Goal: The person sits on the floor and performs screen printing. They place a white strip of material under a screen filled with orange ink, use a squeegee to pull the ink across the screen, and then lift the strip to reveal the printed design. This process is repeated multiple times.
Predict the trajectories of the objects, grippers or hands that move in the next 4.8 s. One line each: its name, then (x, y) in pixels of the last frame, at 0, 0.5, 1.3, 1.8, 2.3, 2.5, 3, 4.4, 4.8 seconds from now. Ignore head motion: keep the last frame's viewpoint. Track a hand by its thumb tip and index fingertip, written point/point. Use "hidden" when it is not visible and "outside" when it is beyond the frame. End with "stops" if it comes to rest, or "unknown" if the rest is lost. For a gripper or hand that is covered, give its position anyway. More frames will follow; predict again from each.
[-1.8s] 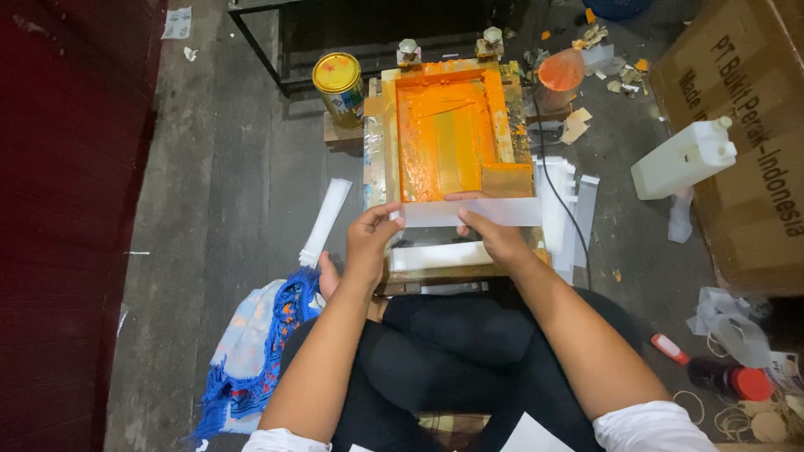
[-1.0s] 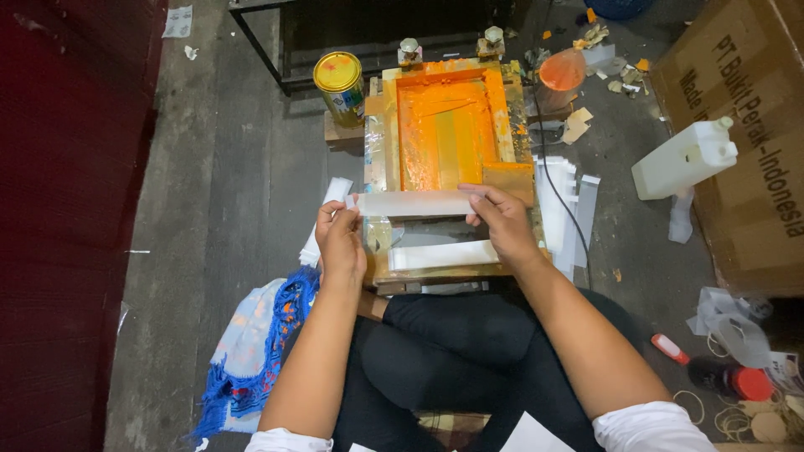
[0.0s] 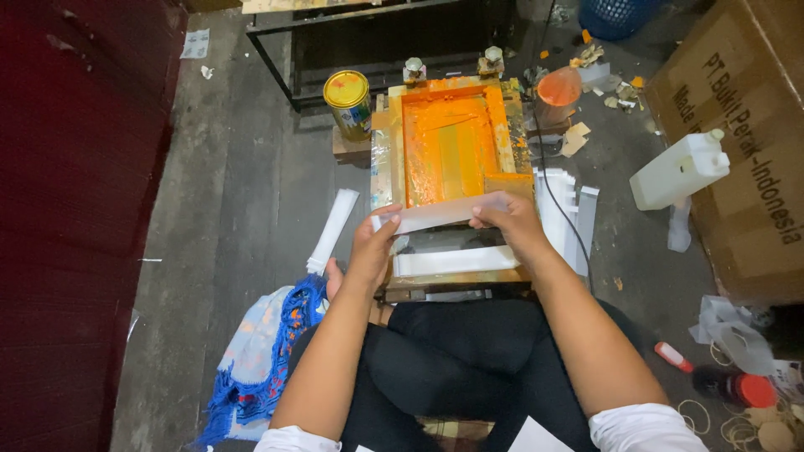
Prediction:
translucent white strip: (440, 213) (461, 206) (445, 261) (442, 210) (436, 202) (446, 200) (449, 200) hidden hidden
wooden squeegee: (509, 185) hidden hidden (517, 122) (516, 123) (515, 124) (514, 126) (478, 179) (455, 151)
wooden screen frame with orange ink: (454, 152) (454, 152) (450, 149) (451, 116) (449, 117) (450, 117) (448, 120) (450, 141) (448, 144)
left hand: (405, 218)/(404, 205) (450, 265)/(452, 246) (420, 293)/(434, 264) (440, 240)/(440, 221) (452, 245)/(444, 235) (465, 257)/(457, 234) (476, 256)/(462, 231) (431, 226)/(412, 201) (427, 214)/(407, 187)
right hand: (474, 210)/(474, 207) (472, 167)/(474, 169) (482, 217)/(478, 182) (477, 163)/(497, 128) (479, 165)/(496, 130) (479, 166)/(496, 131) (477, 168)/(497, 134) (484, 193)/(476, 173) (470, 163)/(449, 147)

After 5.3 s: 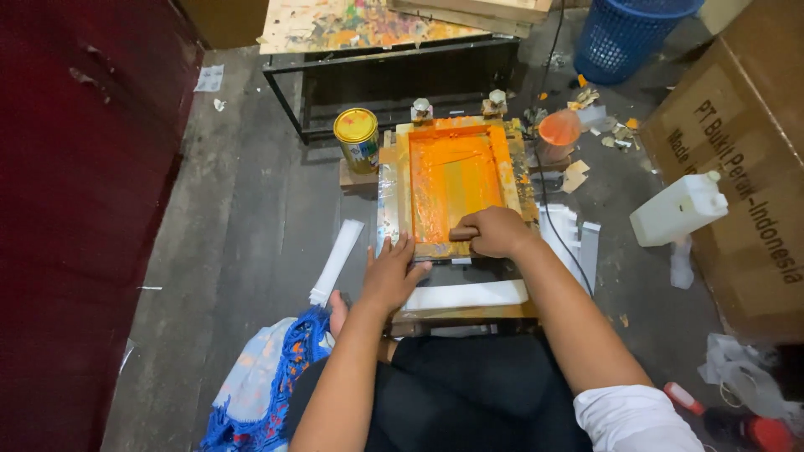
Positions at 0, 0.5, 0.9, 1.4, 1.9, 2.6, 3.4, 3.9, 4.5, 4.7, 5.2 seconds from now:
wooden squeegee: (467, 232) (458, 199) (460, 220) (470, 217) (459, 214) (462, 214) (464, 238) (457, 209) (465, 242) (465, 226) (460, 224)
right hand: (480, 243)/(460, 233) (471, 207)/(456, 196) (472, 229)/(457, 211) (485, 224)/(470, 209) (471, 225)/(457, 205) (478, 222)/(464, 210) (480, 246)/(462, 231) (470, 220)/(457, 201) (478, 251)/(466, 240) (481, 236)/(467, 222) (473, 232)/(458, 214)

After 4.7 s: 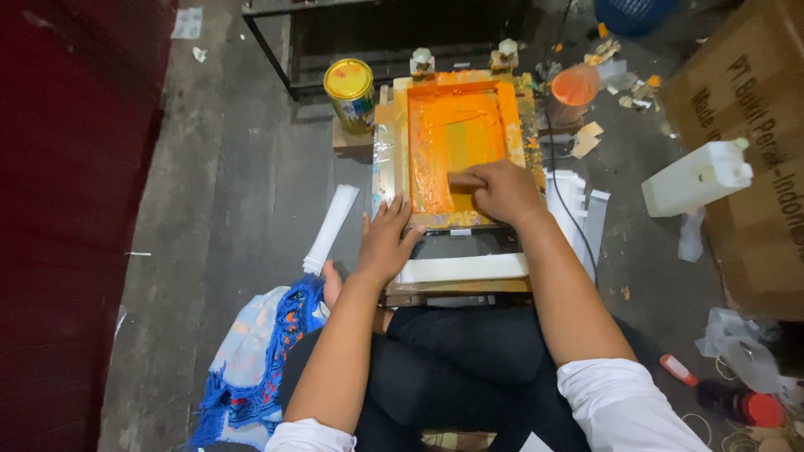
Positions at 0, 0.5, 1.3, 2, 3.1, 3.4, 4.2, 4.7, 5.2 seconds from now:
wooden squeegee: (467, 181) (462, 177) (463, 171) (471, 199) (479, 206) (517, 193) (501, 199) (496, 205) (521, 163)
wooden screen frame with orange ink: (459, 148) (458, 147) (457, 151) (460, 146) (460, 151) (458, 151) (459, 149) (460, 150) (467, 134)
left hand: (424, 225)/(409, 201) (426, 218)/(409, 195) (423, 219)/(408, 196) (424, 229)/(409, 204) (425, 233)/(410, 208) (418, 224)/(406, 207) (409, 223)/(399, 205) (413, 225)/(409, 222) (451, 242)/(441, 247)
right hand: (485, 192)/(470, 176) (476, 187)/(460, 167) (478, 185)/(463, 164) (491, 205)/(479, 202) (500, 210)/(480, 197) (536, 206)/(520, 183) (510, 223)/(498, 179) (490, 228)/(482, 182) (499, 197)/(510, 167)

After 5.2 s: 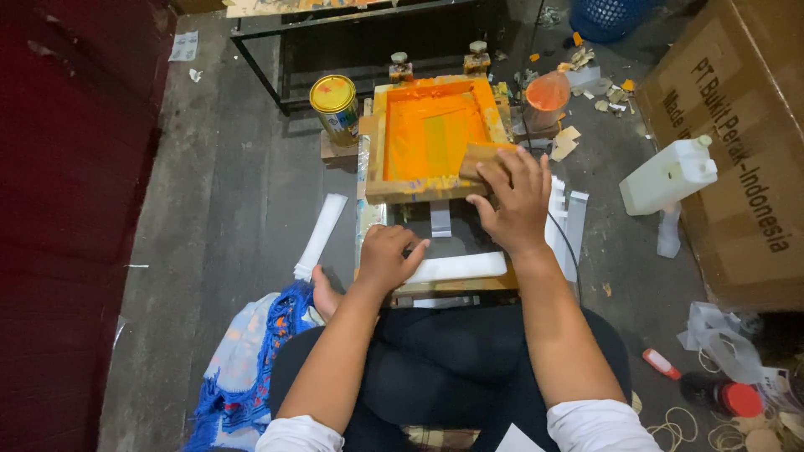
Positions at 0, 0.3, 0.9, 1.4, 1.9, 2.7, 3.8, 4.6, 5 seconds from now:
translucent white strip: (440, 218) (440, 213) (427, 218) (417, 238) (427, 223) (475, 234) (400, 211) (395, 206) (386, 212)
wooden squeegee: (485, 162) (491, 149) (486, 149) (473, 174) (467, 193) (474, 192) stops
wooden screen frame with orange ink: (436, 137) (432, 133) (433, 133) (434, 147) (438, 154) stops
left hand: (425, 241)/(416, 247) (448, 261)/(438, 244) (437, 256)/(441, 252) (394, 233)/(391, 216) (366, 210)/(360, 207) (415, 227)/(412, 227) (346, 212)/(344, 213) (339, 207)/(340, 209) (388, 210)/(385, 192)
right hand: (470, 197)/(478, 167) (467, 187)/(485, 154) (467, 190)/(487, 155) (469, 215)/(478, 175) (464, 214)/(462, 191) (421, 230)/(414, 203) (435, 213)/(429, 199) (454, 207)/(446, 196) (448, 214)/(442, 203)

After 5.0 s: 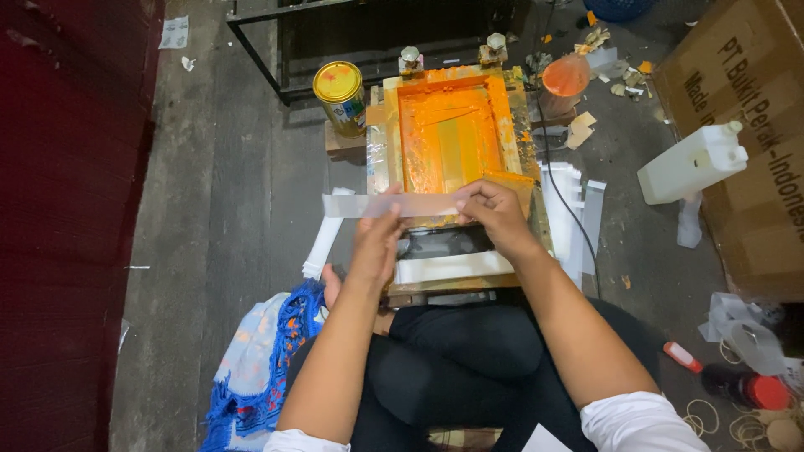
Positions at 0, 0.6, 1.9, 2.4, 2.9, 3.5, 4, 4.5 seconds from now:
translucent white strip: (396, 205) (405, 209) (440, 187) (440, 188) (462, 200) (463, 207) (427, 200) (408, 196)
left hand: (398, 203)/(394, 184) (407, 208)/(403, 190) (364, 206)/(369, 199) (379, 205)/(370, 189) (400, 210)/(392, 192) (407, 214)/(399, 194) (370, 211)/(361, 188) (352, 208)/(339, 199)
right hand: (461, 205)/(454, 195) (465, 209)/(463, 196) (511, 183)/(503, 177) (488, 181)/(509, 155) (456, 202)/(450, 182) (449, 205)/(441, 192) (458, 191)/(454, 185) (471, 185)/(464, 176)

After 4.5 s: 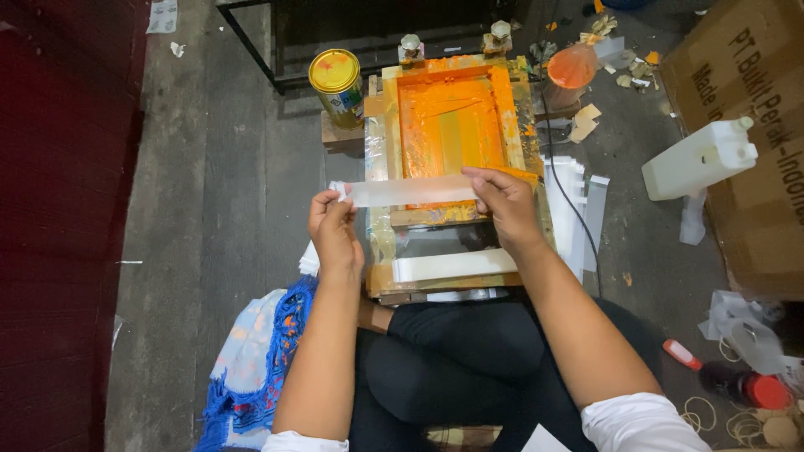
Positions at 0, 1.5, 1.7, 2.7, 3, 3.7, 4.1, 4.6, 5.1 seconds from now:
translucent white strip: (408, 191) (431, 190) (427, 189) (424, 176) (417, 190) (324, 210) (319, 206) (327, 202) (335, 213)
left hand: (349, 203)/(336, 193) (385, 198)/(379, 179) (381, 195)/(375, 179) (371, 196)/(366, 187) (355, 227)/(348, 215) (298, 254)/(303, 245) (308, 257)/(300, 243) (316, 250)/(299, 241) (301, 247)/(269, 226)
right hand: (473, 181)/(467, 171) (477, 182)/(482, 174) (481, 177)/(482, 170) (473, 181)/(477, 172) (463, 187)/(467, 181) (335, 190)/(329, 187) (334, 192)/(340, 182) (343, 195)/(351, 182) (363, 197)/(330, 160)

